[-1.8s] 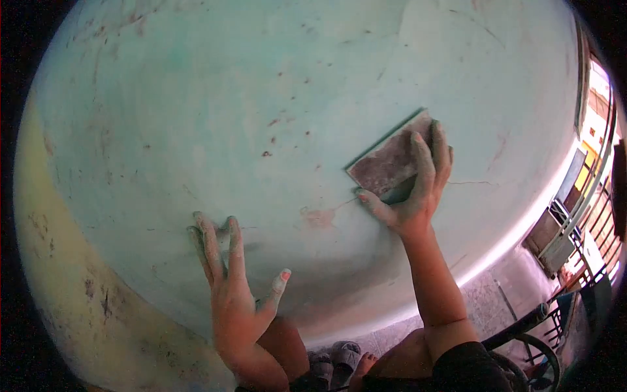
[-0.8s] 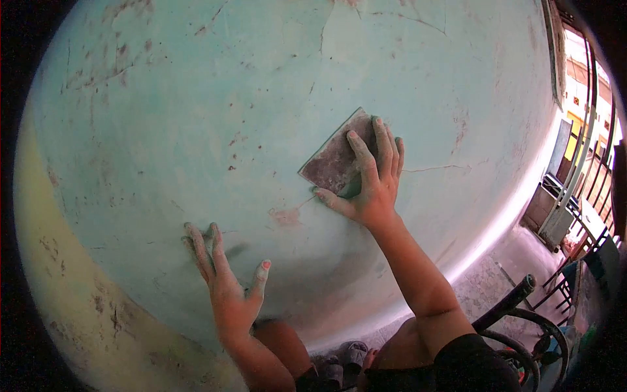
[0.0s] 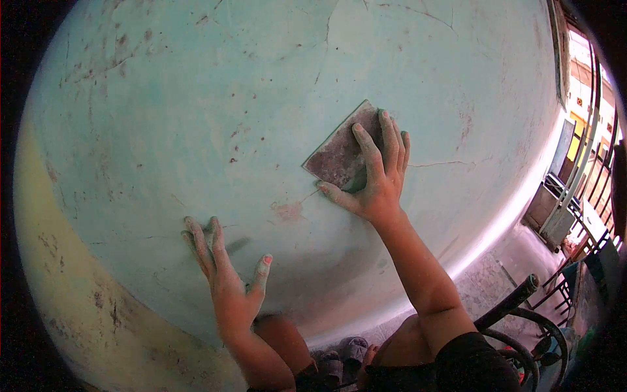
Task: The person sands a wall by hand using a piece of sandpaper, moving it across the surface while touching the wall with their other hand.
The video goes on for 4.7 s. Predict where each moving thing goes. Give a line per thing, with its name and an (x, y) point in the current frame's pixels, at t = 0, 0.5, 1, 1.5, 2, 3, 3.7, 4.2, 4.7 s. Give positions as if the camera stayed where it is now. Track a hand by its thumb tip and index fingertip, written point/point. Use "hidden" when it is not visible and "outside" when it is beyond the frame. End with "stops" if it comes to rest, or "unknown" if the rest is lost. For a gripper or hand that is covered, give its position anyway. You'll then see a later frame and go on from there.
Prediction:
folded brown sandpaper: (345, 150) (345, 150) (344, 151) (345, 149) (357, 122) (357, 120) (382, 117) stops
right hand: (319, 184)/(355, 126) (320, 185)/(356, 127) (319, 184)/(355, 126) (324, 181)/(359, 126) (331, 139)/(381, 101) (327, 138)/(383, 99) (347, 130)/(404, 99) (343, 133)/(402, 100) (344, 136)/(402, 102)

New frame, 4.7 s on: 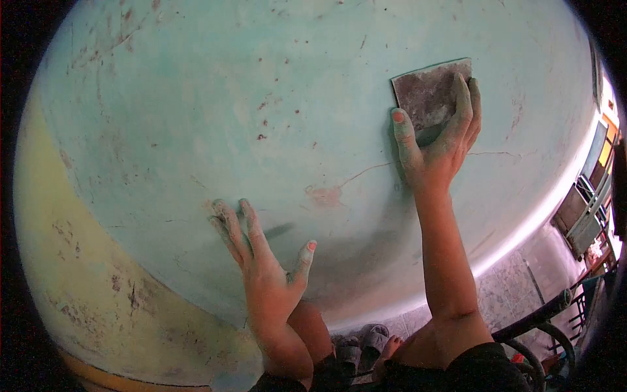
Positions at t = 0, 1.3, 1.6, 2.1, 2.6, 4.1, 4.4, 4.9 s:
folded brown sandpaper: (432, 96) (432, 100) (433, 99) (432, 100) (418, 97) (326, 138) (371, 118) (438, 94)
left hand: (311, 245)/(244, 203) (309, 243)/(244, 202) (310, 244)/(243, 203) (310, 244)/(244, 202) (311, 244)/(242, 203) (316, 248)/(247, 202) (316, 251)/(251, 204) (318, 250)/(256, 201)
right hand: (392, 113)/(460, 78) (390, 113)/(455, 79) (390, 114)/(460, 79) (391, 114)/(461, 80) (384, 118)/(439, 72) (299, 178)/(330, 110) (331, 147)/(396, 86) (393, 111)/(465, 71)

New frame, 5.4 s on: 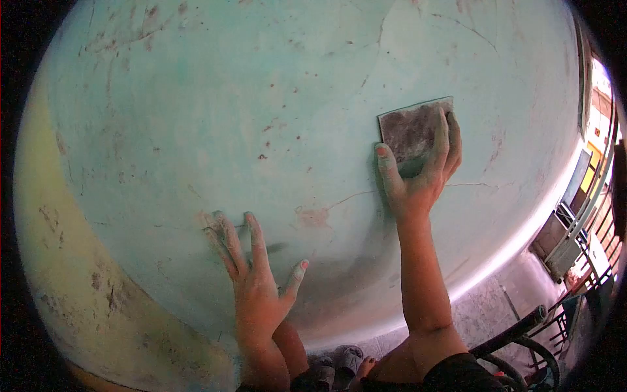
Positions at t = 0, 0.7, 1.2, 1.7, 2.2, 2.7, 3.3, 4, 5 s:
folded brown sandpaper: (416, 133) (416, 132) (415, 132) (448, 122) (430, 128) (435, 137) stops
left hand: (304, 265)/(249, 216) (307, 263)/(249, 215) (306, 263)/(249, 216) (308, 265)/(248, 216) (311, 269)/(251, 216) (315, 260)/(253, 211) (311, 254)/(255, 211) (302, 249)/(256, 209) (304, 246)/(260, 211)

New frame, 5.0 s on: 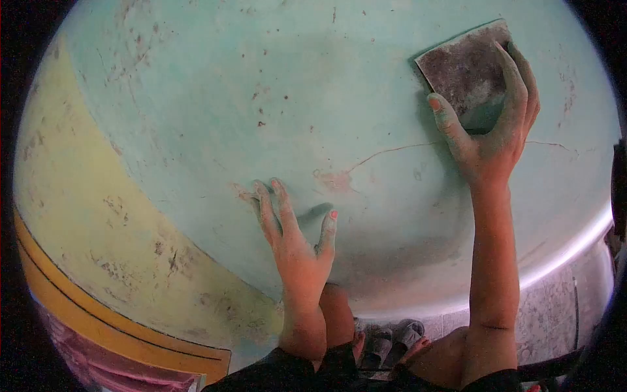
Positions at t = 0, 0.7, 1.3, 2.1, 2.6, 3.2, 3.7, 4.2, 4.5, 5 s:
left hand: (332, 215)/(275, 180) (333, 217)/(275, 180) (340, 221)/(280, 179) (343, 223)/(287, 180) stops
right hand: (430, 96)/(496, 45) (432, 98)/(493, 49) (428, 99)/(485, 53) unknown

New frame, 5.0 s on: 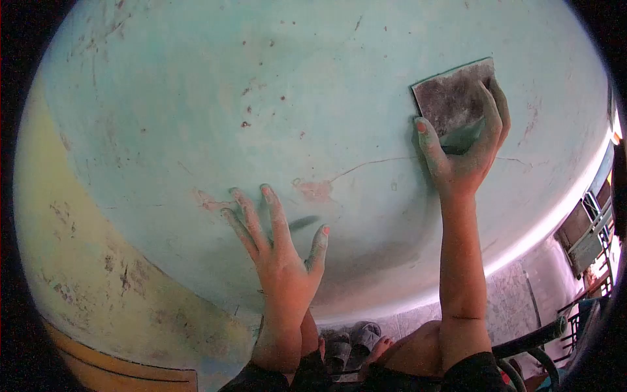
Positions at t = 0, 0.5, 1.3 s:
folded brown sandpaper: (456, 99) (395, 114) (397, 113)
right hand: (417, 119)/(482, 85) (360, 151)/(412, 98) (359, 148)/(424, 88)

